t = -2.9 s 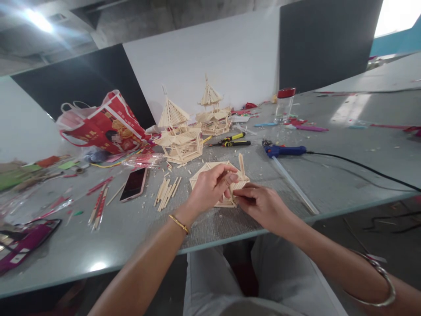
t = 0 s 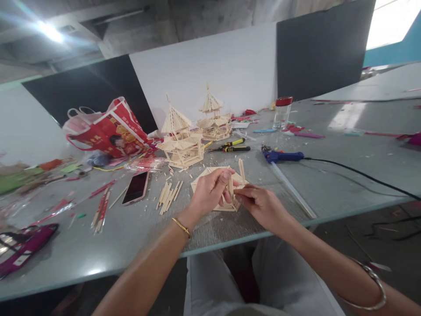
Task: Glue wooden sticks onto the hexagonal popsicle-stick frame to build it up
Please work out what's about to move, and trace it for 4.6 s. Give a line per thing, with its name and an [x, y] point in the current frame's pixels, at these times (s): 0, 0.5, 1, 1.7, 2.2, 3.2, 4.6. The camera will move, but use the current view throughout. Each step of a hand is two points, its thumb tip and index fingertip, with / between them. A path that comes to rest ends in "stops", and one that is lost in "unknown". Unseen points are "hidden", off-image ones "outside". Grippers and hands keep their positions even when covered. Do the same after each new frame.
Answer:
left hand: [231, 173]/[236, 173] [227, 171]/[235, 173] [233, 173]/[239, 174] [236, 173]/[240, 183] [233, 174]/[237, 188] stops
right hand: [239, 196]/[229, 197] [243, 197]/[229, 195] [238, 198]/[231, 204] stops

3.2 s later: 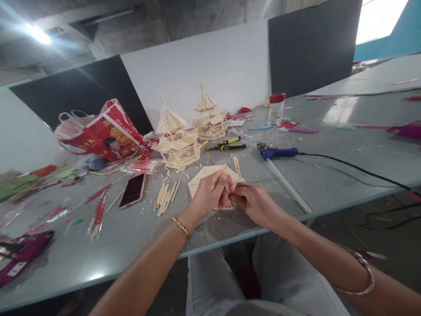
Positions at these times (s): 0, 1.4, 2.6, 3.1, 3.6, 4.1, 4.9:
left hand: [230, 174]/[232, 189] [230, 174]/[232, 189] [231, 174]/[234, 189] [230, 173]/[232, 189] [230, 173]/[232, 189] [230, 173]/[232, 188] [228, 170]/[234, 176]
right hand: [231, 195]/[227, 205] [233, 196]/[226, 204] [233, 195]/[227, 204] [241, 196]/[232, 198] [238, 201]/[232, 207] stops

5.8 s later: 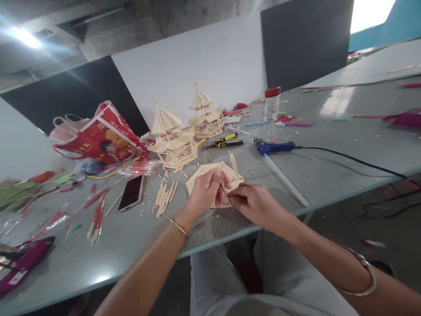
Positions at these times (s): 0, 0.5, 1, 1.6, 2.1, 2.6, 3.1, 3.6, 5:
left hand: [224, 170]/[229, 186] [224, 170]/[229, 185] [220, 168]/[231, 174] [201, 159]/[211, 161] [211, 166]/[216, 174] [220, 171]/[225, 181] [222, 174]/[227, 181] [222, 174]/[226, 182] [217, 180]/[227, 173]
right hand: [236, 197]/[229, 204] [241, 190]/[230, 188] [240, 191]/[230, 189] [242, 190]/[233, 188] [243, 201]/[238, 195] [239, 204]/[233, 193] [240, 204]/[234, 193] [238, 204]/[232, 192] [228, 183]/[212, 174]

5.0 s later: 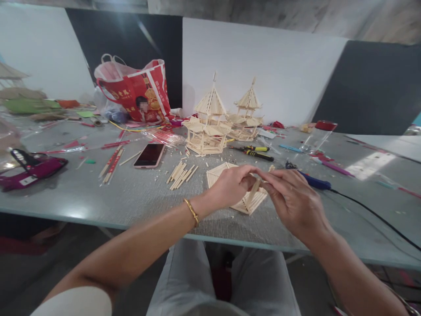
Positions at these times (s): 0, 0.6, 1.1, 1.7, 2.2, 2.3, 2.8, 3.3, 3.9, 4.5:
left hand: [251, 179]/[263, 176] [252, 181]/[263, 183] [261, 190]/[260, 193] [263, 195]/[253, 199] [260, 194]/[252, 197] [259, 194]/[252, 197] [259, 194]/[251, 197] [258, 194]/[251, 198] [259, 192]/[252, 197] [259, 189]/[257, 193]
right hand: [266, 186]/[254, 170] [265, 184]/[252, 173] [268, 184]/[253, 177] [268, 184]/[252, 178] [268, 184]/[252, 179] [268, 184]/[252, 179] [268, 184]/[254, 179] [268, 184]/[256, 178] [285, 214]/[279, 196] [275, 219]/[266, 218]

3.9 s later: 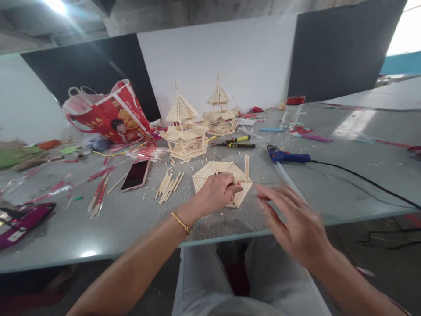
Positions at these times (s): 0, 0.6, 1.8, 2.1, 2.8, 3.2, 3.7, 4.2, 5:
right hand: [262, 203]/[252, 188] [259, 208]/[252, 209] [259, 209]/[256, 215] stops

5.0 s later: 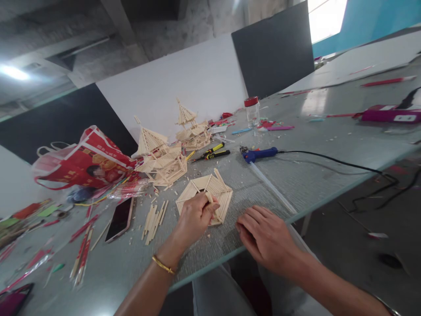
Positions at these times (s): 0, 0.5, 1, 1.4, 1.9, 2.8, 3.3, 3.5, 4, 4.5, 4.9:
short wooden stick post: [212, 205] [213, 204] [213, 204] [213, 204] [211, 204] [212, 206] [213, 208] [213, 208] [215, 209] [215, 209] [221, 205]
left hand: [217, 203]/[218, 207] [217, 203]/[218, 207] [217, 203]/[218, 207] [217, 203]/[218, 207] [217, 202]/[217, 205] [211, 194]/[213, 195] [206, 192]/[214, 195] [207, 192]/[216, 195] [184, 183]/[195, 180] [186, 189]/[187, 193] [182, 193]/[184, 198]
right hand: [241, 226]/[240, 231] [241, 225]/[241, 231] [240, 225]/[240, 231] [241, 225]/[240, 231] [241, 225]/[241, 231] [241, 226]/[242, 232] [241, 226]/[241, 232] [241, 227]/[241, 233] [241, 229]/[241, 235] [225, 229]/[230, 232] [231, 219]/[232, 223]

